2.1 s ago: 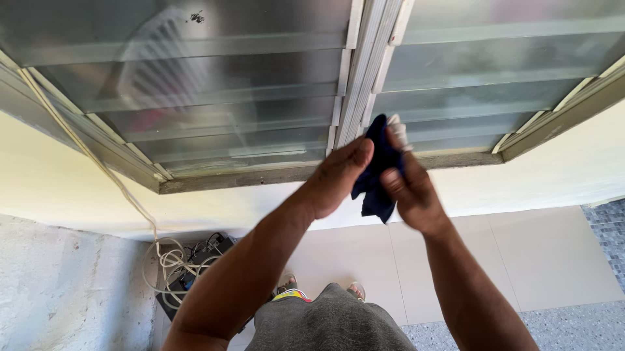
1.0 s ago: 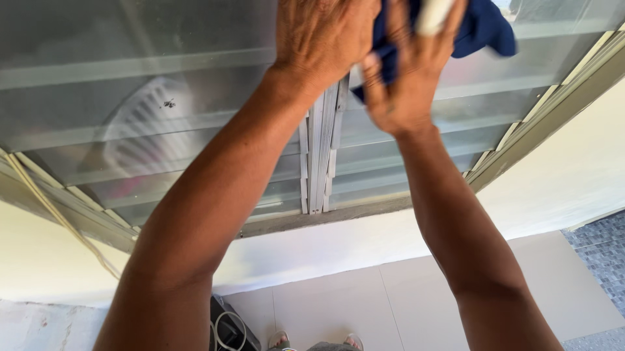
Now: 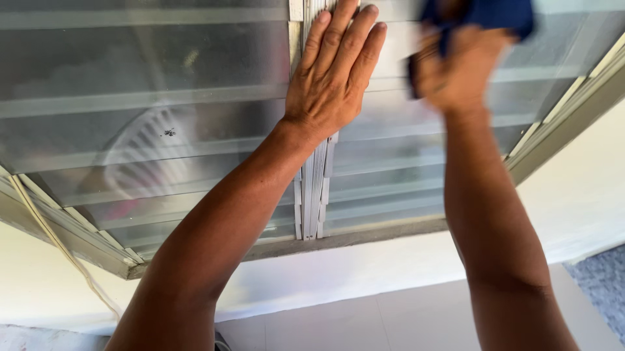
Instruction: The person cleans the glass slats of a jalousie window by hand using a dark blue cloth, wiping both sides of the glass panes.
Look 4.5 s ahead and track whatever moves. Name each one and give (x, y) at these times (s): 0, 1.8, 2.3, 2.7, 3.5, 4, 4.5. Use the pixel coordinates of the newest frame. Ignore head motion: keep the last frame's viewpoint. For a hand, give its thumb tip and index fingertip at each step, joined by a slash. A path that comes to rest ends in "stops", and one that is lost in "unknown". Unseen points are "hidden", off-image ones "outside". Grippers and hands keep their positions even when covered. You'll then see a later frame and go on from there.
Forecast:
dark blue cloth: (474, 24) (497, 27) (397, 31) (435, 48) (451, 45) (390, 69) (397, 98)
left hand: (361, 53)/(375, 26) (351, 41)/outside (340, 40)/outside (340, 53)/(362, 8) (326, 70)/(346, 30) (335, 69)/(344, 25) (335, 71)/(347, 33)
right hand: (448, 26)/outside (498, 0)/outside (395, 75)/(397, 25) (381, 85)/(394, 46) (421, 87)/(425, 48) (367, 124)/(370, 87) (361, 135)/(371, 106)

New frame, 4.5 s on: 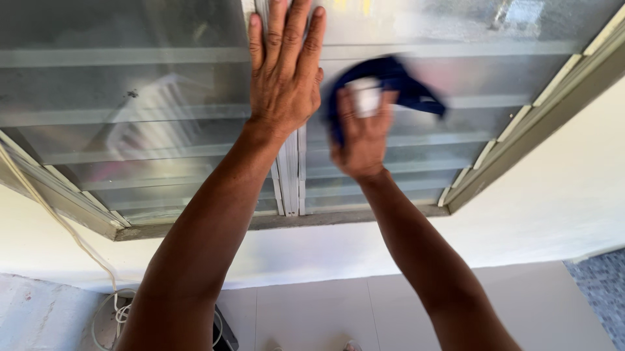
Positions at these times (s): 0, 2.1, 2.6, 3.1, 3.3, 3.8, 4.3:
dark blue cloth: (381, 90) (428, 36) (497, 19) (548, 5) outside (525, 8) outside
set of frosted glass window slats: (415, 122) hidden hidden (422, 100) (419, 100) (424, 95) (434, 103)
right hand: (343, 127)/(352, 97) (400, 70)/(403, 22) (458, 21)/outside (499, 4)/outside outside outside outside

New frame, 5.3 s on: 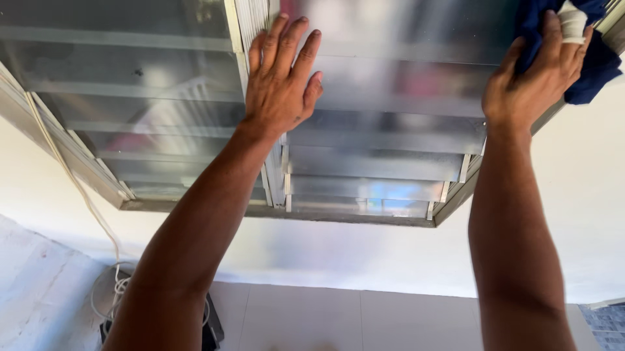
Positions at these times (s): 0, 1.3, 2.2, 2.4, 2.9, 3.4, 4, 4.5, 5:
dark blue cloth: (568, 47) (509, 118) (371, 102) (454, 112) (353, 133) (453, 146) (466, 147) (375, 131) (348, 132)
set of frosted glass window slats: (405, 107) (402, 138) (418, 151) (386, 142) (410, 144) (379, 135) (371, 141) (400, 163) (381, 147)
left hand: (318, 74)/(314, 38) (326, 131)/(335, 98) (307, 108)/(316, 86) (311, 102)/(322, 79) (312, 137)/(319, 112) (310, 161)/(315, 132) (307, 159)/(314, 133) (305, 162)/(315, 136) (293, 158)/(284, 129)
right hand: (507, 50)/(538, 16) (456, 109)/(490, 83) (358, 141)/(347, 110) (430, 136)/(434, 107) (350, 165)/(334, 148) (415, 140)/(445, 123) (435, 145)/(456, 123) (356, 156)/(353, 133) (302, 158)/(317, 128)

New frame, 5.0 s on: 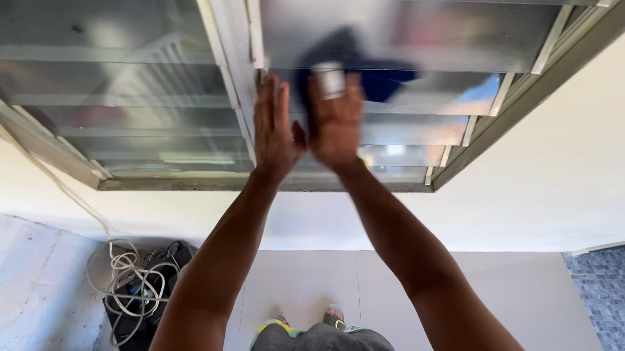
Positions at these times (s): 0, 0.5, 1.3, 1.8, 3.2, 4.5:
dark blue cloth: (352, 86) (444, 98) (346, 152) (369, 161) (378, 99) (332, 129)
set of frosted glass window slats: (400, 93) (364, 80) (364, 80) (364, 80) (382, 60) (376, 90)
left hand: (290, 118)/(280, 83) (312, 131)/(306, 94) (335, 118)/(354, 132) (362, 133)/(359, 125) (306, 151)/(312, 146) (292, 145)/(295, 144)
right hand: (300, 118)/(317, 82) (408, 103)/(419, 82) (375, 155)/(366, 137) (402, 155)/(365, 135) (363, 131)/(352, 96) (294, 151)/(302, 123)

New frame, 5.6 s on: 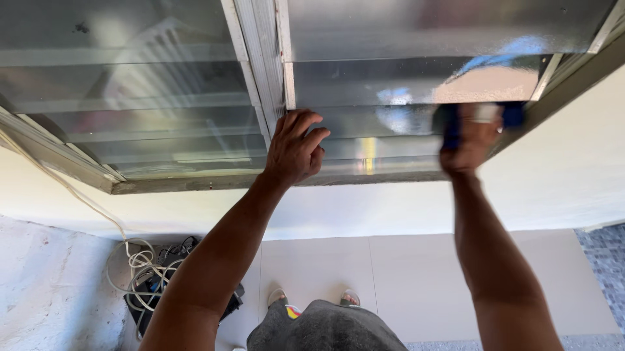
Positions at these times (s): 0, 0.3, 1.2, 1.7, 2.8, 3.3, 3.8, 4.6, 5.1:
dark blue cloth: (478, 119) (410, 122) (375, 123) (472, 156) (369, 148) (442, 141) (371, 146) (453, 166) (333, 171)
set of frosted glass window slats: (410, 78) (407, 78) (409, 84) (408, 84) (408, 87) (408, 87) (406, 85) (405, 93) (412, 93)
left hand: (313, 146)/(323, 133) (314, 141)/(322, 125) (316, 129)/(320, 113) (317, 133)/(320, 113) (294, 183)/(300, 153) (313, 176)/(324, 153) (309, 162)/(323, 132) (313, 154)/(326, 124) (297, 208)/(297, 181)
right hand: (452, 125)/(466, 101) (370, 132)/(382, 106) (360, 150)/(350, 120) (443, 158)/(466, 142) (336, 155)/(339, 131) (416, 140)/(421, 116) (347, 168)/(344, 140) (457, 173)/(451, 159) (318, 189)/(311, 164)

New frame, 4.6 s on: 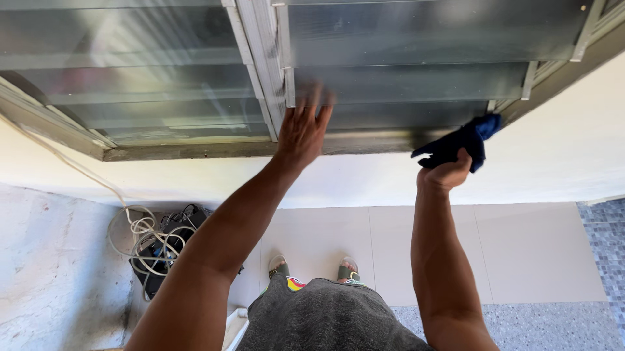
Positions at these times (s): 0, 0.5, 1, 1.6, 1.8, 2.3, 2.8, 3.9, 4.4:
dark blue cloth: (459, 144) (334, 144) (440, 145) (443, 146) (413, 147) (424, 142) (347, 144) (238, 123) (243, 124)
set of frosted glass window slats: (142, 59) (142, 59) (142, 59) (142, 59) (142, 59) (142, 59) (142, 59) (64, 36) (62, 44)
left hand: (313, 126)/(327, 93) (295, 180)/(297, 154) (308, 173)/(309, 142) (309, 171)/(309, 139) (308, 172)/(308, 140) (296, 173)/(297, 146) (264, 158)/(243, 137) (164, 82)/(176, 101) (178, 95)/(181, 119)
right hand: (463, 152)/(458, 137) (318, 163)/(312, 136) (414, 135)/(418, 115) (419, 144)/(430, 125) (381, 141)/(395, 122) (390, 136)/(403, 114) (316, 137)/(319, 122) (251, 108)/(256, 108) (251, 115)/(254, 110)

